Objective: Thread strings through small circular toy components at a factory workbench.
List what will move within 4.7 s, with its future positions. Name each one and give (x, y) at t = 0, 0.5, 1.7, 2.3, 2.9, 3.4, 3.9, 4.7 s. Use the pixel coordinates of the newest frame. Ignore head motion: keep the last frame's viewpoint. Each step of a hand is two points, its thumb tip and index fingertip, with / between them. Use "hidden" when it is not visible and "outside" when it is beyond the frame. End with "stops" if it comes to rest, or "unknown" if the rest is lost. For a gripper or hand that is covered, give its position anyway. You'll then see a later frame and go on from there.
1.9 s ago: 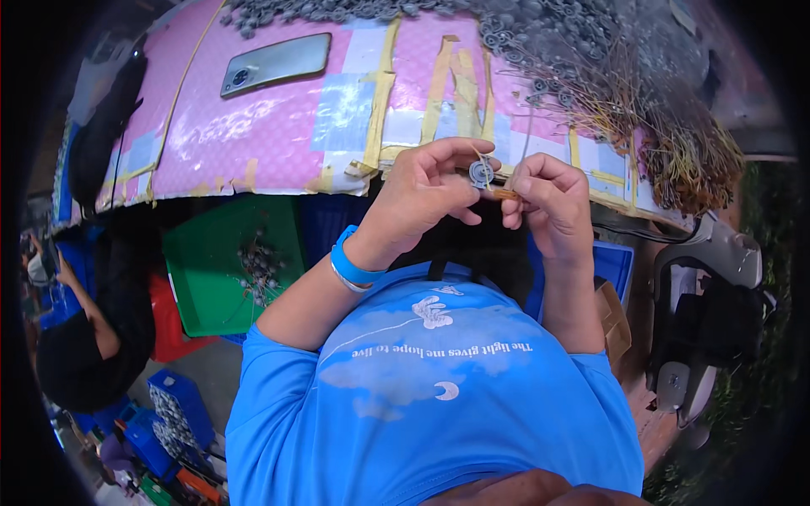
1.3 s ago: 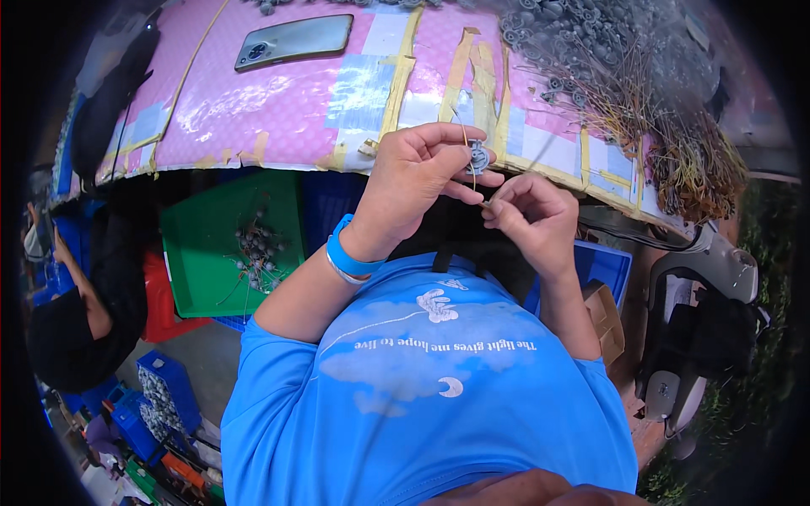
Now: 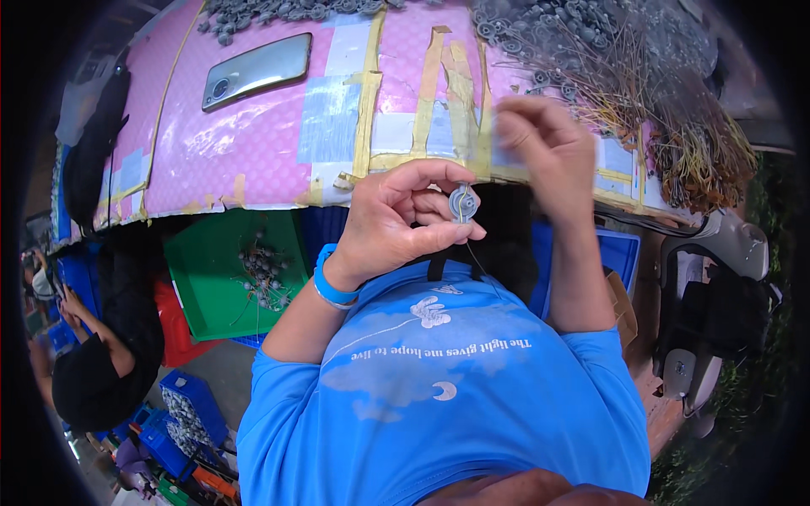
grey round plastic toy base: (463, 202) (474, 204) (444, 207) (444, 205) (471, 200) (438, 196) (309, 230) hidden
thin string with yellow-brown end: (473, 253) (502, 237) hidden hidden (479, 158) (465, 184) (359, 269) hidden
grey domed plastic cap: hidden (494, 87) (457, 206) (453, 201) (478, 196) (441, 193) (311, 225) hidden
left hand: (464, 230)/(470, 175) (471, 230)/(479, 180) (454, 225)/(444, 180) (441, 212)/(446, 184) (467, 222)/(478, 164) (431, 210)/(420, 190) (304, 245)/(290, 229) (350, 23)/(352, 10)
right hand: (507, 119)/(497, 110) (496, 94)/(501, 83) (472, 219)/(464, 190) (459, 209)/(454, 190) (494, 192)/(461, 162) (484, 163)/(464, 144) (399, 213)/(386, 177) (518, 106)/(525, 110)

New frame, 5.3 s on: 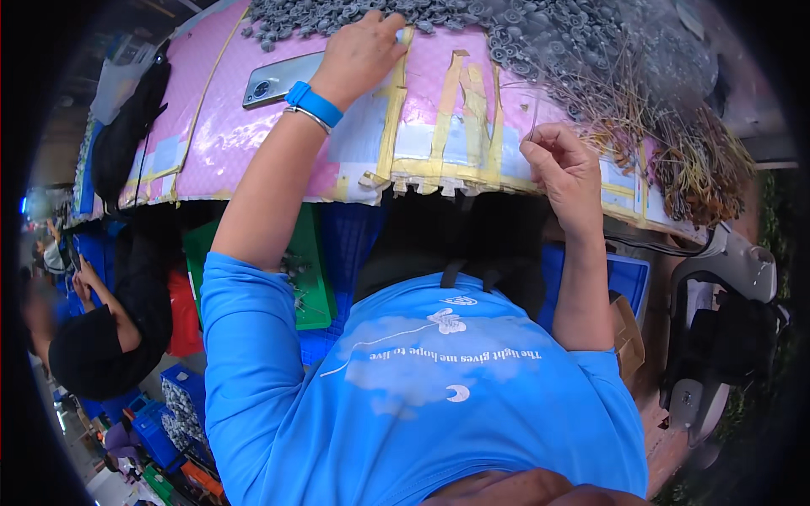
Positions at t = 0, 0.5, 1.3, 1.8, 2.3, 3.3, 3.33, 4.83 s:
grey round plastic toy base: (400, 35) (383, 100) (455, 181) (472, 216) (473, 227) (469, 192) (470, 191) (455, 203)
thin string with yellow-brown end: (534, 116) (563, 180) (471, 222) (472, 276) (402, 278) (401, 277) (402, 276) (484, 289)
left hand: (402, 43)/(393, 37) (421, 101)/(418, 85) (445, 177)/(457, 152) (463, 204)/(476, 186) (467, 212)/(476, 198) (467, 212)/(470, 170) (468, 213)/(471, 171) (450, 214)/(462, 184)
right hand: (528, 146)/(530, 151) (577, 184)/(571, 178) (484, 225)/(482, 221) (483, 188)/(472, 171) (490, 178)/(468, 173) (526, 59)/(526, 50) (515, 55)/(517, 47) (470, 212)/(465, 190)

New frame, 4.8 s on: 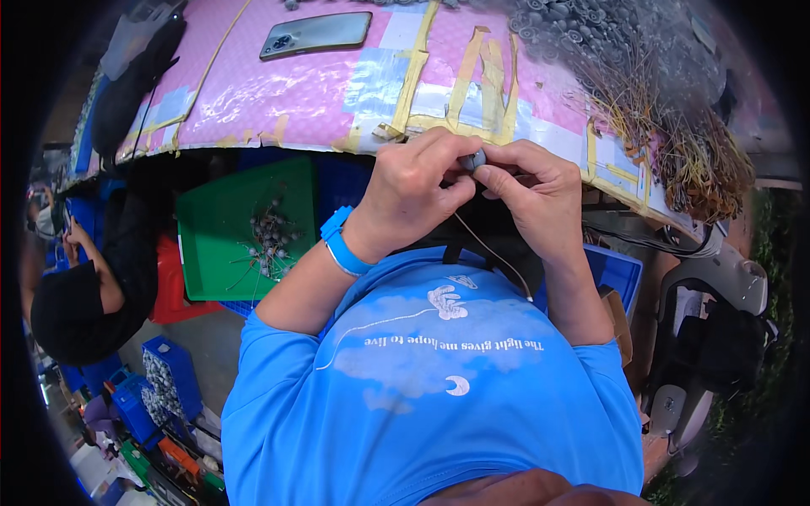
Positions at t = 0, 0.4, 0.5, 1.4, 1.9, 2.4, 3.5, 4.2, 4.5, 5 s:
grey round plastic toy base: (468, 162) (498, 163) (505, 160) (480, 164) (468, 181) (449, 166) hidden hidden hidden hidden
thin string with yellow-brown end: (491, 250) (496, 251) (501, 243) (424, 261) (399, 268) (474, 223) hidden hidden hidden hidden
grey domed plastic cap: (478, 159) (507, 162) (511, 158) (483, 162) (470, 179) (451, 163) hidden hidden hidden hidden
grey round plastic toy base: hidden hidden hidden hidden hidden hidden hidden (382, 47) (448, 139) (497, 181)
thin string with yellow-brown end: hidden hidden hidden hidden hidden hidden (589, 134) (557, 97) (516, 58) (510, 167)
left hand: (462, 173)/(478, 141) (485, 179)/(509, 134) (491, 178)/(513, 128) (466, 177)/(470, 151) (457, 190)/(462, 164) (433, 177)/(438, 150) (444, 9)/(459, 5) (382, 50)/(397, 30) (446, 144)/(459, 116) (503, 191)/(509, 167)
right hand: (482, 173)/(479, 151) (521, 157)/(495, 134) (528, 153)/(501, 129) (501, 168)/(496, 144) (489, 185)/(478, 160) (484, 149)/(473, 140) (589, 143)/(591, 144) (550, 103)/(539, 99) (514, 66)/(499, 61) (534, 148)/(517, 156)

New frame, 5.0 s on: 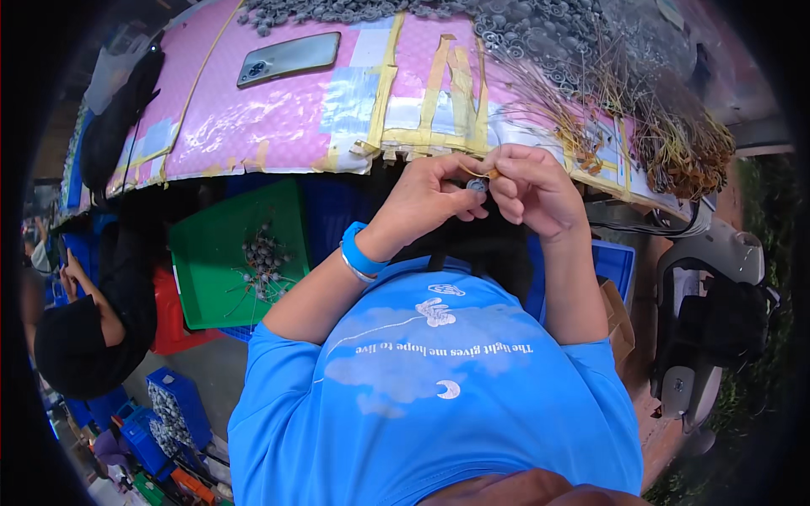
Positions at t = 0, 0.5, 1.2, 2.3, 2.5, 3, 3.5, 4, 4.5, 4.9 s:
grey round plastic toy base: (477, 185) (463, 155) (452, 153) (472, 190) (466, 182) (473, 168) (451, 155) (445, 167) (440, 179) (435, 169)
thin string with yellow-brown end: (487, 170) (485, 188) (476, 183) (464, 269) (469, 258) (474, 250) (450, 230) (438, 240) (452, 266) (459, 257)
grey domed plastic cap: hidden hidden hidden hidden hidden hidden hidden (503, 56) (485, 101) (461, 134)
left hand: (483, 194)/(488, 170) (460, 160)/(465, 130) (437, 169)/(448, 128) (464, 177)/(478, 163) (454, 171)/(469, 157) (473, 193)/(475, 144) (453, 175)/(453, 135) (448, 187)/(448, 145) (445, 199)/(442, 157) (442, 186)/(433, 146)
right hand: (510, 148)/(494, 158) (499, 174)/(484, 181) (491, 180)/(477, 173) (480, 147)/(457, 134) (493, 139)/(466, 135) (475, 139)/(458, 135) (545, 76)/(540, 70) (509, 56)/(499, 44) (491, 109)/(494, 99) (472, 143)/(470, 124)

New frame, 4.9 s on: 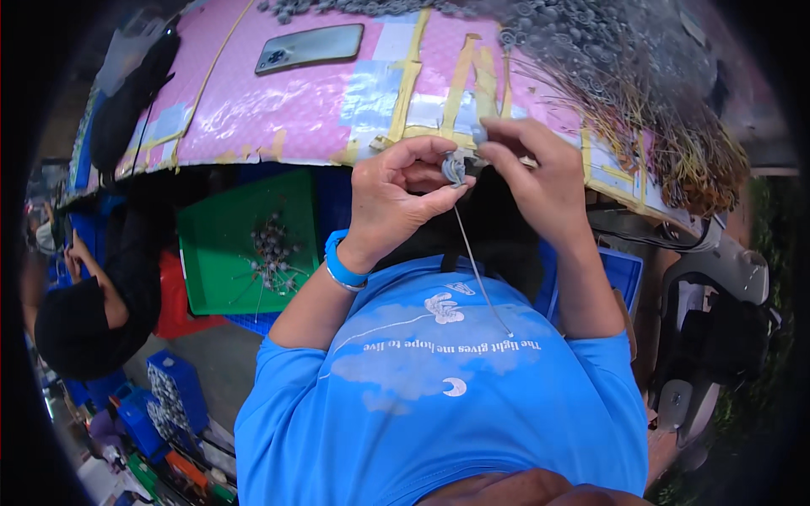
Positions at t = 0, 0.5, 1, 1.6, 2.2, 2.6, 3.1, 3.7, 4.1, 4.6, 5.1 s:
grey round plastic toy base: (453, 170) (461, 171) (486, 173) (491, 159) (459, 187) (434, 177) (261, 235) hidden hidden hidden hidden
thin string with yellow-brown end: (473, 259) (480, 256) (506, 207) (521, 139) (459, 252) (455, 159) hidden hidden hidden hidden hidden
grey domed plastic cap: (481, 135) (472, 167) (493, 171) (494, 157) (461, 186) (436, 176) (261, 233) hidden hidden hidden hidden
grey round plastic toy base: hidden hidden hidden hidden hidden hidden hidden hidden hidden (420, 40) (474, 151)
thin string with yellow-brown end: hidden hidden hidden hidden hidden hidden hidden (601, 134) (622, 140) (635, 145) (517, 142)
left hand: (459, 187)/(452, 146) (461, 186)/(461, 149) (473, 186)/(496, 142) (481, 174)/(483, 140) (449, 211)/(449, 180) (425, 195)/(420, 169) (250, 242)/(237, 220) (405, 42)/(411, 12) (410, 13)/(410, 4) (433, 49)/(426, 29) (479, 165)/(482, 131)
right hand: (491, 145)/(490, 126) (480, 180)/(476, 157) (506, 167)/(485, 147) (504, 168)/(499, 136) (478, 190)/(464, 170) (470, 148)/(452, 146) (533, 147)/(526, 130) (613, 139)/(618, 132) (636, 140)/(636, 137) (629, 159)/(630, 154) (497, 167)/(499, 157)

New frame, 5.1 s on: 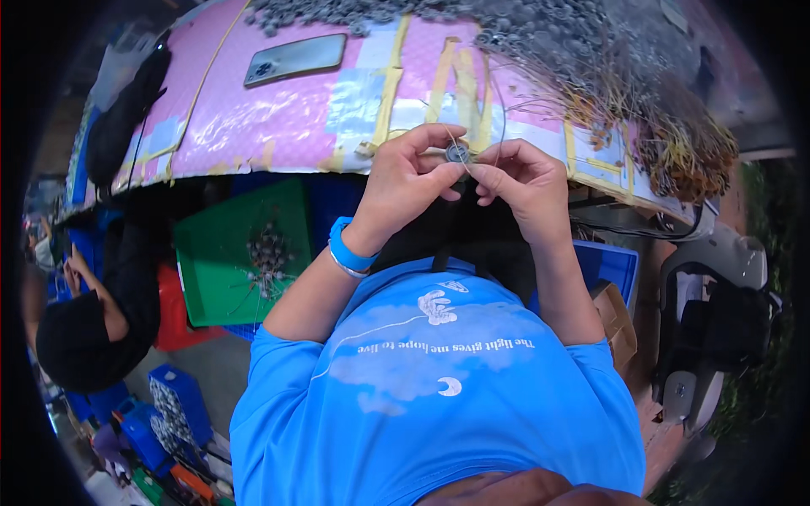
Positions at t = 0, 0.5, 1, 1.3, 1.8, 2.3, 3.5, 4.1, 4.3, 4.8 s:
grey round plastic toy base: (457, 153) (443, 151) (472, 195) (462, 194) (441, 170) (448, 164) (426, 169) (436, 176) (442, 166) (468, 154)
thin string with yellow-brown end: (499, 142) (451, 183) (510, 248) (495, 241) (501, 201) (487, 186) (475, 179) (472, 155) (471, 146) (467, 125)
grey domed plastic cap: hidden hidden hidden hidden hidden hidden (465, 130) (445, 173) (450, 164) (472, 152)
left hand: (462, 167)/(464, 134) (433, 143)/(446, 128) (464, 184)/(475, 170) (456, 184)/(467, 164) (448, 195)/(446, 145) (449, 186)/(449, 147) (432, 189)/(423, 147) (439, 186)/(438, 156) (441, 181)/(447, 146) (466, 186)/(460, 124)
right hand: (480, 167)/(482, 157) (460, 192)/(461, 185) (482, 159)/(456, 154) (472, 154)/(453, 146) (469, 89)/(460, 78) (477, 36)/(485, 34) (477, 137)/(474, 115) (452, 183)/(447, 165) (463, 170)/(455, 155) (487, 147)/(455, 131)

